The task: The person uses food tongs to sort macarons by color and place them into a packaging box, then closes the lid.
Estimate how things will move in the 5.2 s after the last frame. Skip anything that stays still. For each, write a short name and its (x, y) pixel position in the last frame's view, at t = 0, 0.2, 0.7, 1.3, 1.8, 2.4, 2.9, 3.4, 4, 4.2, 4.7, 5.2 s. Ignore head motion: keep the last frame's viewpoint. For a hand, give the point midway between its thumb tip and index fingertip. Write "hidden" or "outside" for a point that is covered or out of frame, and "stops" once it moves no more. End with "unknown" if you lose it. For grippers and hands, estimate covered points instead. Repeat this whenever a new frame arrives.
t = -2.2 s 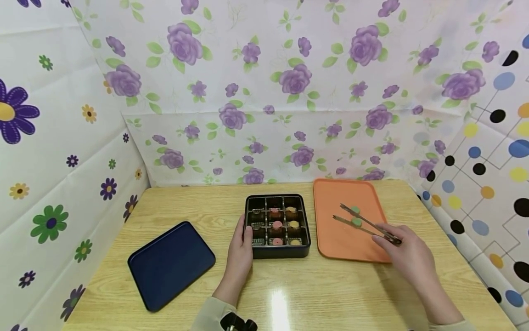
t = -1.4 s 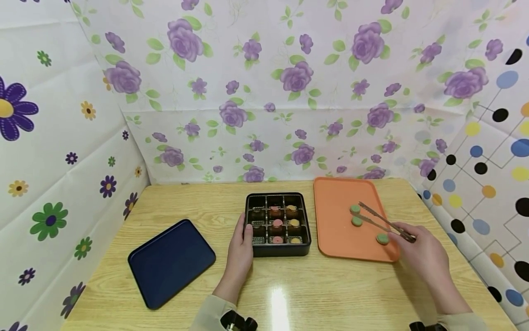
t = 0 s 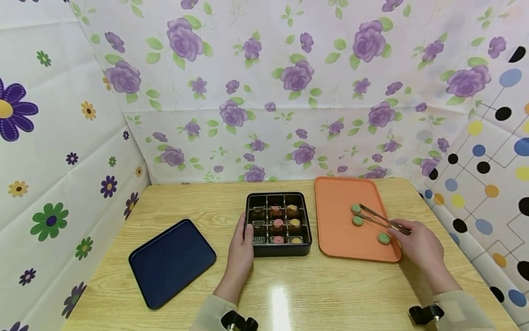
metal food tongs: (384, 220) (385, 220) (382, 219) (380, 217) (368, 213) (350, 214) (335, 217) (319, 223) (303, 228) (299, 230) (292, 233) (288, 235)
green macaron: (356, 209) (356, 209) (356, 208) (353, 205) (339, 202) (321, 204) (305, 208) (288, 217) (274, 223) (269, 226) (262, 230) (259, 233)
right hand: (381, 224) (381, 224) (381, 223) (378, 220) (366, 217) (349, 217) (335, 219) (319, 224) (305, 229) (301, 231) (295, 234) (291, 236)

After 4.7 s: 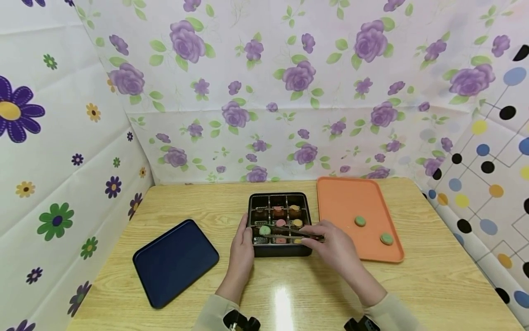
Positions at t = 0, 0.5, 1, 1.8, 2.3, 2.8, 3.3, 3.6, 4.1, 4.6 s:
metal food tongs: (294, 234) (290, 236) (289, 235) (304, 230) (328, 225) (351, 224) (372, 225) (386, 230) (406, 237) (417, 243)
green macaron: (264, 230) (261, 233) (259, 240) stops
right hand: (297, 234) (293, 236) (292, 235) (307, 231) (328, 227) (350, 226) (369, 228) (384, 232) (402, 240) (415, 243)

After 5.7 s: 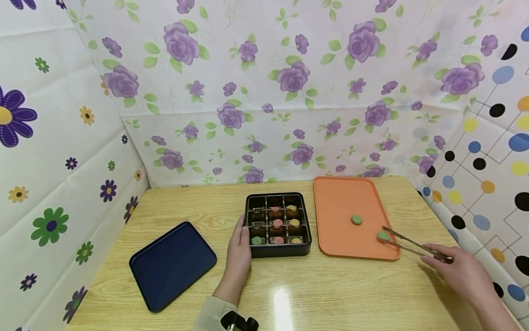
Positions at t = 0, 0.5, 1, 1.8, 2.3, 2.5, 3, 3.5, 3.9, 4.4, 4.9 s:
metal food tongs: (416, 246) (414, 245) (413, 244) (399, 234) (369, 225) (360, 222) (334, 216) (309, 215) (293, 216) (285, 216) (285, 215)
green macaron: (384, 236) (384, 235) (382, 233) (368, 222) (340, 217) (331, 215) (305, 211) (280, 212) (266, 216) (259, 217) (257, 224)
right hand: (414, 245) (414, 244) (413, 243) (397, 234) (367, 226) (358, 224) (334, 218) (310, 216) (295, 216) (286, 216) (286, 215)

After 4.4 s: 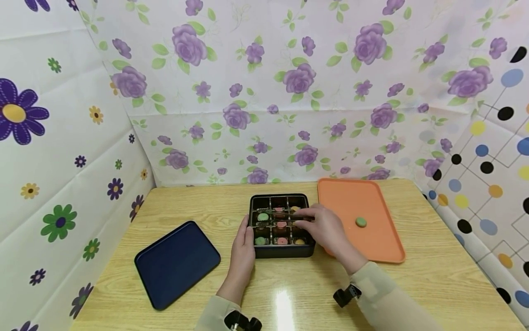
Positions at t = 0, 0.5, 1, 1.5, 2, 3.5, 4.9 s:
metal food tongs: (289, 217) (289, 216) (302, 215) (324, 216) (347, 217) (386, 229) (389, 234)
right hand: (291, 217) (290, 216) (307, 215) (325, 217) (346, 220) (384, 231) (387, 236)

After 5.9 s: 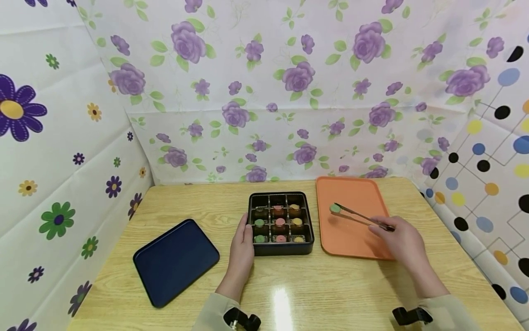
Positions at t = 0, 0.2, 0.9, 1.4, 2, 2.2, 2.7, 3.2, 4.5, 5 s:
metal food tongs: (364, 219) (353, 212) (321, 205) (304, 202) (290, 200) (287, 200) (285, 200) (289, 200) (350, 194) (395, 199)
green macaron: (335, 209) (325, 203) (293, 200) (276, 198) (264, 199) (262, 200) (261, 200) (262, 208) stops
right hand: (363, 221) (352, 214) (323, 207) (306, 203) (291, 201) (288, 201) (287, 202) (292, 201) (351, 201) (394, 205)

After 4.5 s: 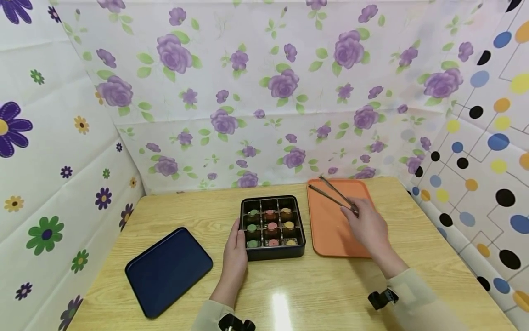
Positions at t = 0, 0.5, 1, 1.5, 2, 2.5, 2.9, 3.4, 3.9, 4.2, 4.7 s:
metal food tongs: (336, 195) (381, 198) (398, 212) (398, 214) (399, 215) (399, 216) (401, 216) (404, 224) stops
right hand: (339, 202) (381, 205) (401, 217) (403, 218) (402, 220) (402, 222) (396, 217) (356, 207) (317, 208) (293, 209) (251, 216)

